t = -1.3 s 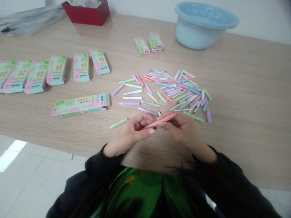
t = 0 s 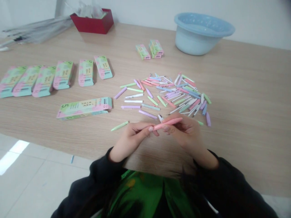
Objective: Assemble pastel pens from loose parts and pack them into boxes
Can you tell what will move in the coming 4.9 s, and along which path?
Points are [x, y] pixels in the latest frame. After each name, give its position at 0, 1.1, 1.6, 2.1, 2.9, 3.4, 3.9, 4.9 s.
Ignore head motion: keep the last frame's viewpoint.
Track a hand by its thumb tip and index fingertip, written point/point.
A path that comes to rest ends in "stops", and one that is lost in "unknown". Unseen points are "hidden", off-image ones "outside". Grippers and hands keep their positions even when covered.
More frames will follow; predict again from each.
pink pen: [167, 124] hidden hidden [105, 130] [115, 128] [120, 131] stops
pastel box with pens: [85, 108] hidden hidden [98, 148] [102, 131] [106, 133] [109, 132] [115, 132]

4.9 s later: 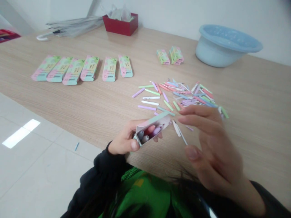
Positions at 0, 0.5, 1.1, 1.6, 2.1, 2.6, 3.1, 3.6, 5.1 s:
pink pen: [151, 130] [184, 129] [173, 132] [176, 134] hidden hidden hidden hidden hidden
pastel box with pens: [151, 130] [183, 134] [175, 134] [178, 136] [178, 138] [173, 144] [177, 147] [180, 144] [177, 148]
left hand: [138, 152]/[158, 139] [169, 130]/[181, 129] [162, 135]/[173, 134] [168, 133]/[170, 120] [170, 142]/[179, 129] [167, 142]/[181, 136] [171, 142]/[183, 144] [176, 148]/[188, 154] unknown
right hand: [181, 144]/[173, 122] [186, 138]/[209, 128] [174, 143]/[183, 132] [185, 141]/[187, 138] [179, 142]/[177, 129] [178, 145]/[170, 140] [178, 155]/[175, 147] [179, 154]/[187, 152] [177, 157]/[191, 153]

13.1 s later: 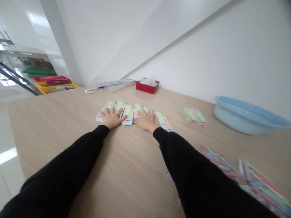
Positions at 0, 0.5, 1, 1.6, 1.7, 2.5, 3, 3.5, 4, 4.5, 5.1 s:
pastel pen box: [105, 111] [122, 106] [125, 105] stops
pastel pen box: [118, 110] [133, 105] stops
pastel pen box: [128, 114] [143, 111] stops
pastel pen box: [138, 112] [154, 109] stops
pastel pen box: [148, 116] [162, 115] [163, 113] stops
pastel pen box: [163, 121] [163, 121] [178, 114] [138, 161] [139, 161] [149, 166] [154, 166] stops
green pen barrel: hidden hidden hidden hidden hidden hidden [271, 179] outside outside outside outside
left hand: [126, 116]/[121, 109] [140, 111]/[135, 105] [134, 111]/[135, 105] [135, 171]/[138, 151] [134, 168]/[139, 152] [161, 177]/[164, 163] [224, 212]/[229, 215] outside outside outside outside
right hand: [135, 119]/[138, 111] [159, 115]/[162, 111] [172, 120]/[173, 118] [151, 149]/[148, 152] [166, 158]/[159, 159] unknown

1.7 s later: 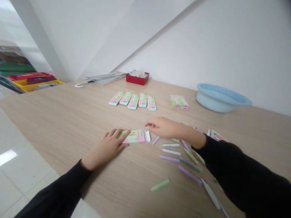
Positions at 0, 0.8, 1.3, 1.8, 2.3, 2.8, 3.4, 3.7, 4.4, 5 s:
pastel pen box: [131, 137] [135, 135] [139, 135] stops
green pen barrel: hidden hidden [226, 139] [230, 158] [197, 159] [202, 163] [193, 158] [194, 157] [182, 161] [182, 162]
left hand: [127, 142]/[131, 132] [147, 143]/[149, 135] [184, 153]/[188, 156] [225, 178]/[221, 162] [206, 155]/[204, 170] [209, 161]/[205, 174] [200, 168]/[201, 171] [203, 165]/[199, 173] [201, 166]/[195, 178] [202, 170]/[197, 177]
right hand: [149, 129]/[145, 132] outside [224, 145]/[224, 141] [242, 166]/[227, 157] [252, 178]/[244, 177] [229, 180]/[223, 180] [197, 145]/[195, 146] [200, 145]/[198, 147] [218, 172]/[213, 170] [214, 159]/[209, 161]

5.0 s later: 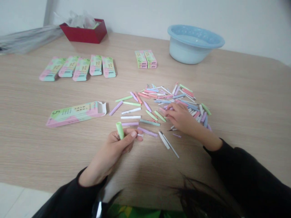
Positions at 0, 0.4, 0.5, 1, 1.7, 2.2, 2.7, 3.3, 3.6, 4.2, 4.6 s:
green pen barrel: [121, 131] [128, 136] [129, 136] [131, 138] [131, 138] [132, 137] [132, 137] [133, 138] [135, 138] [136, 141] [140, 150]
thin green pen clip: hidden [160, 135] [160, 136] [158, 138] [158, 137] [161, 137] [160, 138] [159, 139] [156, 142] [152, 141] [164, 123]
left hand: [140, 132]/[141, 138] [147, 141]/[151, 135] [147, 140]/[151, 137] [150, 141]/[152, 147] [149, 140]/[151, 150] [151, 141]/[153, 150] [152, 140]/[152, 150] [152, 141]/[152, 153] [153, 141]/[153, 150] [147, 137]/[150, 143] [148, 147]/[152, 155]
right hand: [169, 115]/[165, 118] [166, 138]/[152, 133] [166, 136]/[156, 134] [159, 139]/[159, 141] [161, 139]/[159, 140] [163, 138]/[160, 140] [162, 139]/[159, 141] [162, 140]/[159, 142] [159, 143]/[154, 145] [158, 139]/[155, 145] [166, 120]/[163, 124]

